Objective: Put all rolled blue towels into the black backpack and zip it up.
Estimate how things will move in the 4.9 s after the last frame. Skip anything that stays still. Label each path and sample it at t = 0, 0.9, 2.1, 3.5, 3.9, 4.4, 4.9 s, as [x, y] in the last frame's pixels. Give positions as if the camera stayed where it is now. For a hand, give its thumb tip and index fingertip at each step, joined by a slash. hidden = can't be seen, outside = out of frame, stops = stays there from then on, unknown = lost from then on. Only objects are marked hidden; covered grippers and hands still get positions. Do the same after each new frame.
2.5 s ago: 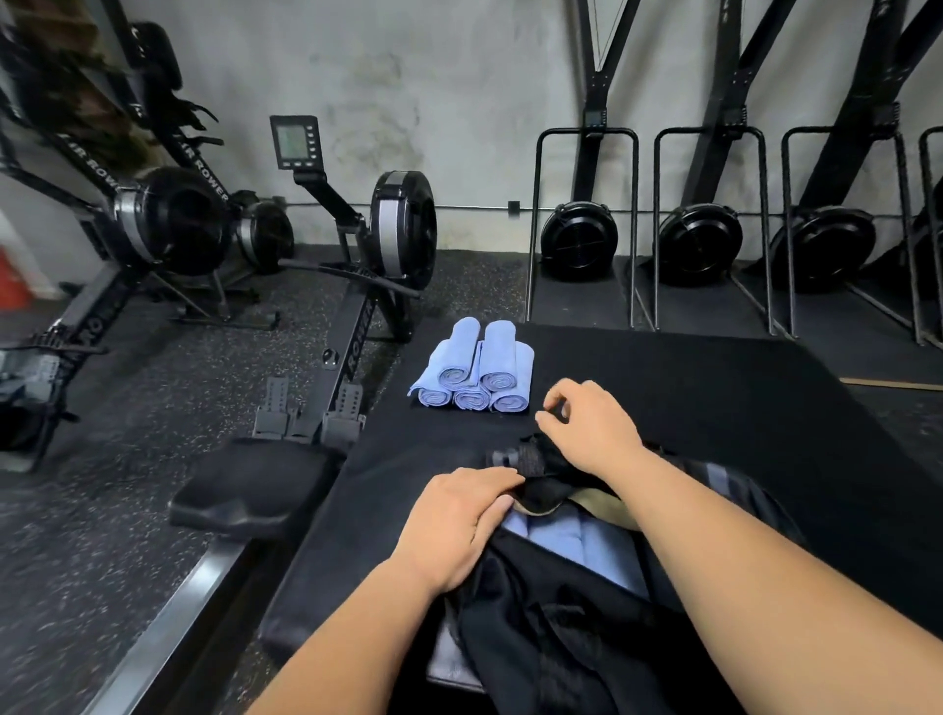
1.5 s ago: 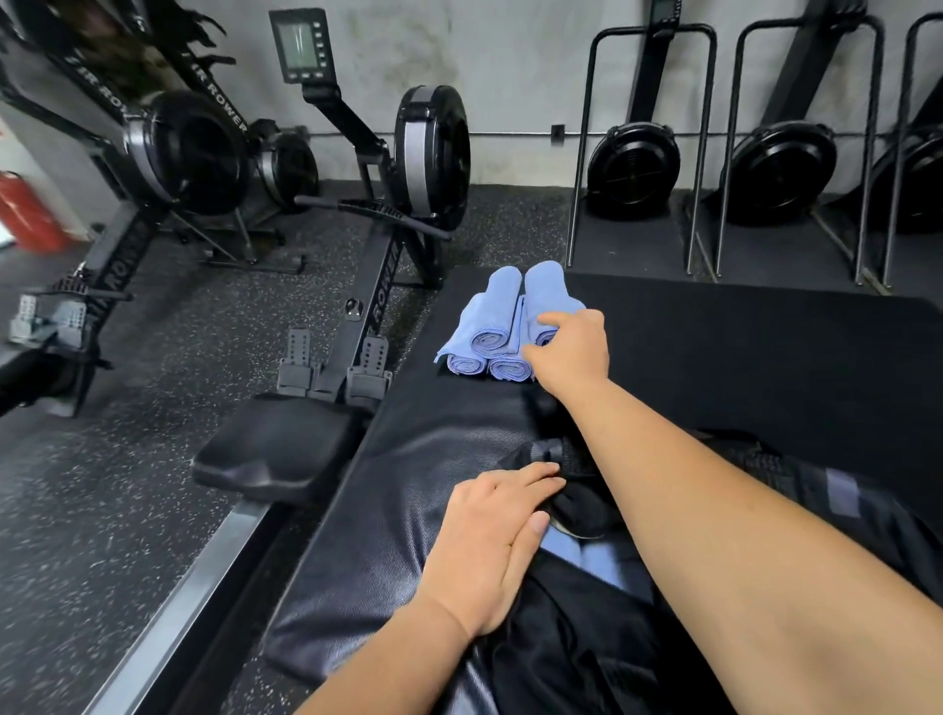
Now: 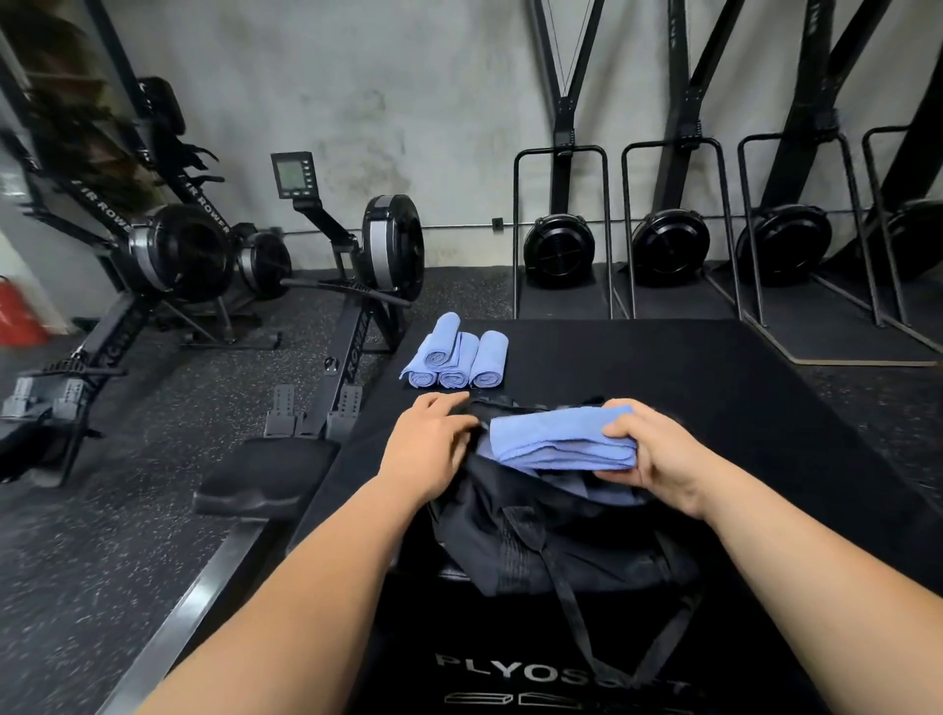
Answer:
rolled blue towel: [561, 439] [500, 441] stops
black backpack with tan lining: [560, 509] [580, 495] [572, 490] [552, 469] stops
left hand: [462, 440]/[474, 427] [476, 475]/[481, 395] [467, 448]/[494, 388] [494, 441]/[485, 404] stops
right hand: [604, 433]/[596, 421] [487, 480]/[500, 453] [496, 487]/[485, 452] [485, 383]/[494, 361] [478, 373]/[478, 370] [506, 383]/[518, 380] [507, 392]/[501, 371]

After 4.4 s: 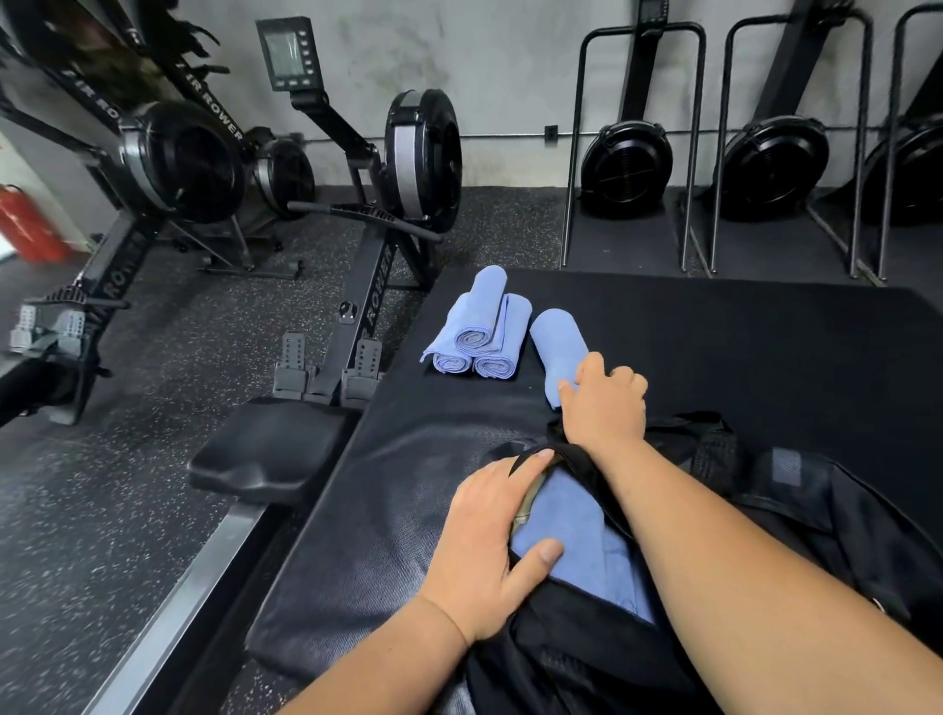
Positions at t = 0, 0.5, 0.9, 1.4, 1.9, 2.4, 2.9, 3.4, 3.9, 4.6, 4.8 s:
rolled blue towel: [563, 355] [566, 360] [608, 359] [705, 369] [795, 472] [723, 491] [644, 528] [632, 528] [622, 527] [624, 533] [631, 545]
black backpack with tan lining: [670, 582] [669, 581] [662, 576] [626, 553] [650, 543] [644, 540] [662, 542] [665, 539] [666, 545] stops
left hand: [552, 528]/[542, 449] [555, 529]/[541, 450] [573, 538]/[550, 443] [613, 567]/[610, 450] [634, 542]/[606, 367] [625, 599]/[580, 423] [606, 622]/[582, 448] [600, 629]/[584, 444] [597, 640]/[595, 454] [600, 644]/[578, 475] [581, 577]/[564, 463]
right hand: [571, 382]/[588, 376] [572, 396]/[564, 362] [623, 407]/[614, 358] [736, 444]/[722, 373] [904, 593]/[865, 485] [786, 591]/[739, 526] [631, 660]/[623, 583] [641, 617]/[646, 525] [596, 580]/[611, 484] [614, 547]/[588, 492] [663, 480]/[624, 458]

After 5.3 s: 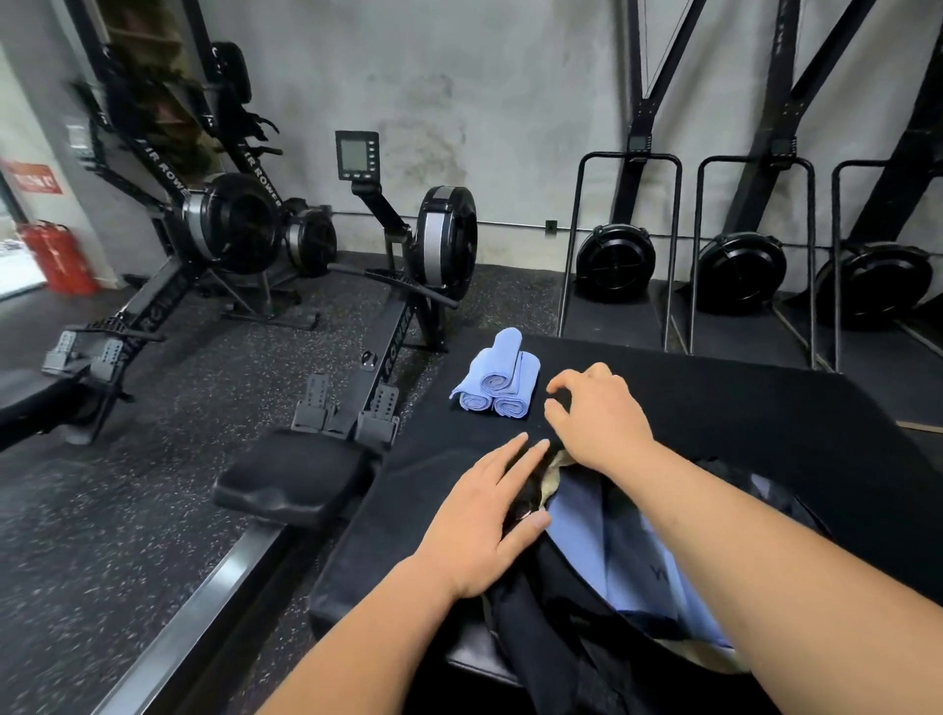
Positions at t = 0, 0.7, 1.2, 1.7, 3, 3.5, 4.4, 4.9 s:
rolled blue towel: [502, 360] [499, 357] [499, 357] [506, 366] [700, 465] [773, 504] [773, 538] [696, 556]
black backpack with tan lining: [648, 590] [648, 590] [648, 590] [648, 590] [648, 590] [648, 590] [641, 575] [641, 571]
left hand: [546, 507]/[540, 441] [498, 490]/[481, 446] [499, 493]/[484, 449] [498, 493]/[485, 450] [683, 445]/[640, 370] [724, 465]/[725, 430] [642, 480]/[691, 442] [646, 533]/[668, 472]
right hand: [551, 399]/[552, 392] [486, 389]/[488, 358] [476, 392]/[479, 371] [499, 362]/[506, 352] [717, 472]/[736, 466] [780, 515]/[787, 482] [782, 519]/[741, 490] [690, 543]/[689, 513]

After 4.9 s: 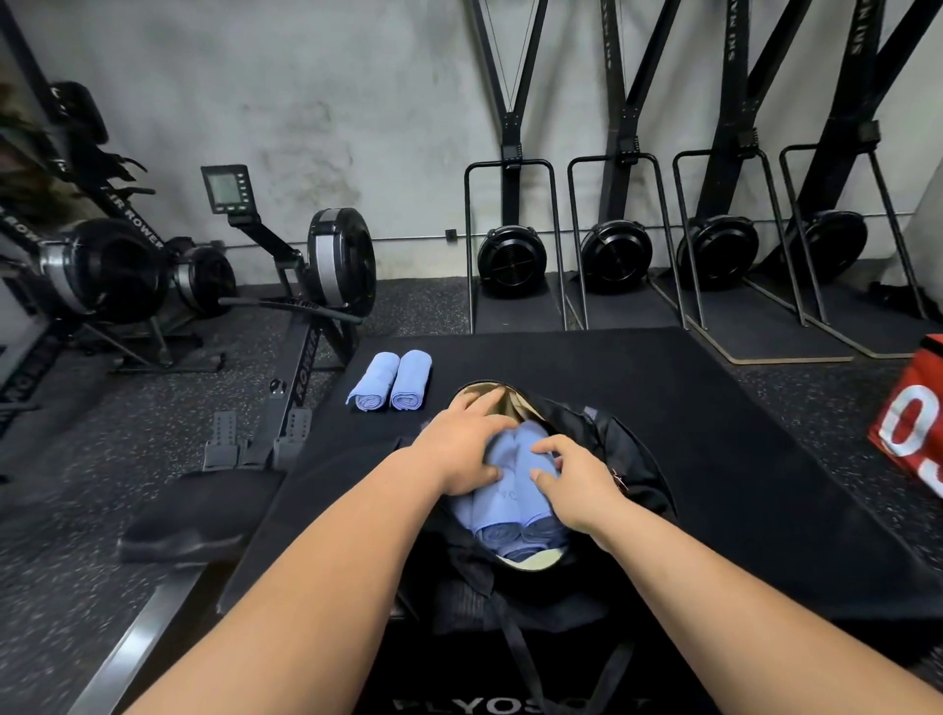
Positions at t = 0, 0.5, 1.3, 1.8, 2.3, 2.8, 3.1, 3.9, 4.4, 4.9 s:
rolled blue towel: [411, 380] [411, 380] [411, 380] [411, 380] [406, 375] [408, 379] [417, 380] [409, 368] [447, 375] [533, 405]
left hand: [501, 471]/[515, 421] [513, 499]/[504, 444] [426, 425]/[426, 396] [375, 439]/[369, 417] [376, 451]/[360, 427] [378, 451]/[364, 432] [376, 452]/[364, 432] [364, 411]/[364, 385] [423, 373]/[406, 361] [530, 395]/[514, 363]
right hand: [534, 471]/[534, 450] [532, 483]/[529, 463] [461, 394]/[455, 378] [419, 391]/[425, 386] [397, 394]/[397, 372] [388, 400]/[393, 392] [407, 393]/[410, 385] [415, 384]/[410, 363] [455, 425]/[451, 396] [542, 406]/[542, 365]

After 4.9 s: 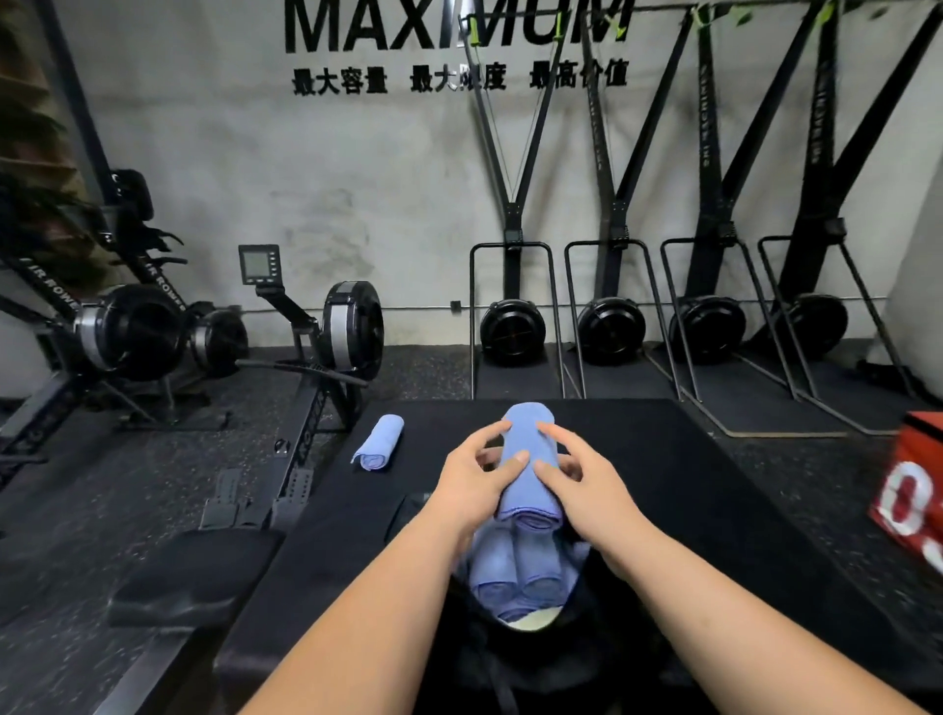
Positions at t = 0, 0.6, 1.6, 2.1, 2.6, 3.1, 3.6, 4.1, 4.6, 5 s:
rolled blue towel: [529, 466] [615, 483] [559, 498] [583, 505] [562, 502] [567, 535] [580, 550] [569, 537] hidden hidden
black backpack with tan lining: [523, 604] [528, 602] [511, 583] [527, 590] [528, 579] [531, 586] [535, 593] [536, 588] [524, 591] [529, 593]
left hand: [525, 455]/[511, 426] [514, 487]/[539, 485] [555, 456]/[572, 428] [546, 546]/[548, 483] [555, 549]/[543, 462] [563, 554]/[562, 489] [583, 578]/[571, 527] [495, 520]/[501, 472] [464, 482]/[460, 440] [384, 487]/[379, 470]
right hand: [535, 465]/[535, 429] [614, 492]/[613, 451] [549, 484]/[570, 471] [598, 525]/[597, 486] [561, 559]/[561, 512] [561, 541]/[570, 498] [595, 549]/[585, 534] [589, 555]/[562, 529] [512, 469]/[490, 452] [440, 450]/[431, 439]

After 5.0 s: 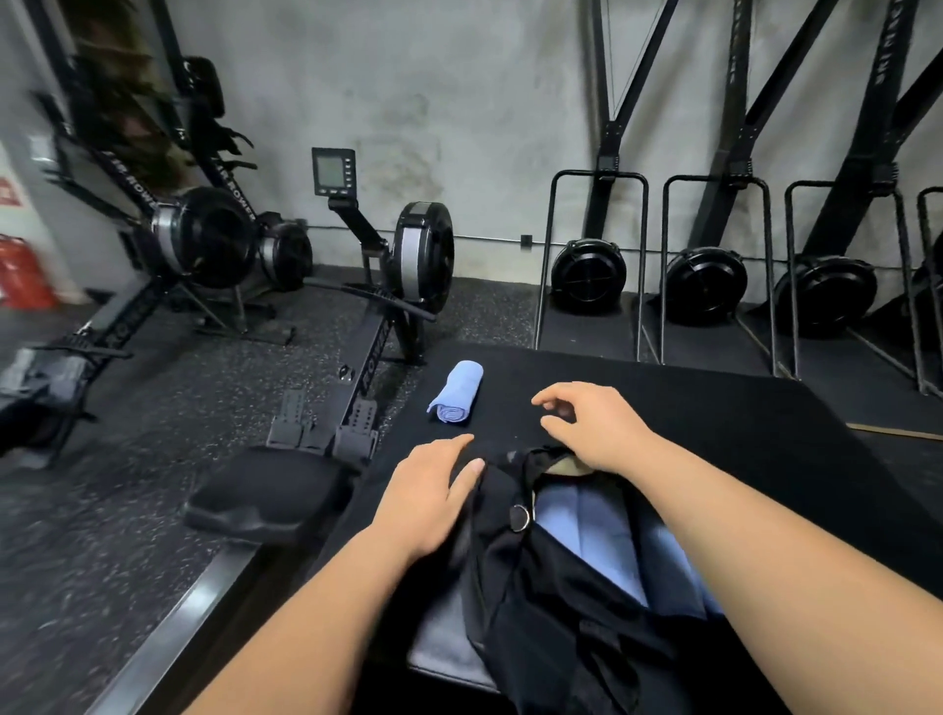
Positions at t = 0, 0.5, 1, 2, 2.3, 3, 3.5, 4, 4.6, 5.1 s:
rolled blue towel: [457, 391] [457, 391] [456, 388] [469, 412] [489, 397] [585, 429] [662, 484] [710, 504] [686, 497] [618, 486]
left hand: [478, 462]/[467, 435] [440, 463]/[429, 448] [442, 470]/[421, 448] [434, 469]/[426, 460] [444, 443]/[436, 425] [553, 409]/[545, 380] [646, 452]/[654, 410] [558, 509]/[572, 498] [585, 503]/[583, 412] [551, 541]/[577, 410]
right hand: [546, 423]/[535, 408] [485, 410]/[479, 396] [442, 400]/[446, 380] [476, 419]/[473, 414] [504, 408]/[499, 403] [623, 493]/[669, 480] [679, 507]/[669, 439] [720, 506]/[710, 459] [714, 511]/[694, 459] [638, 508]/[629, 483]

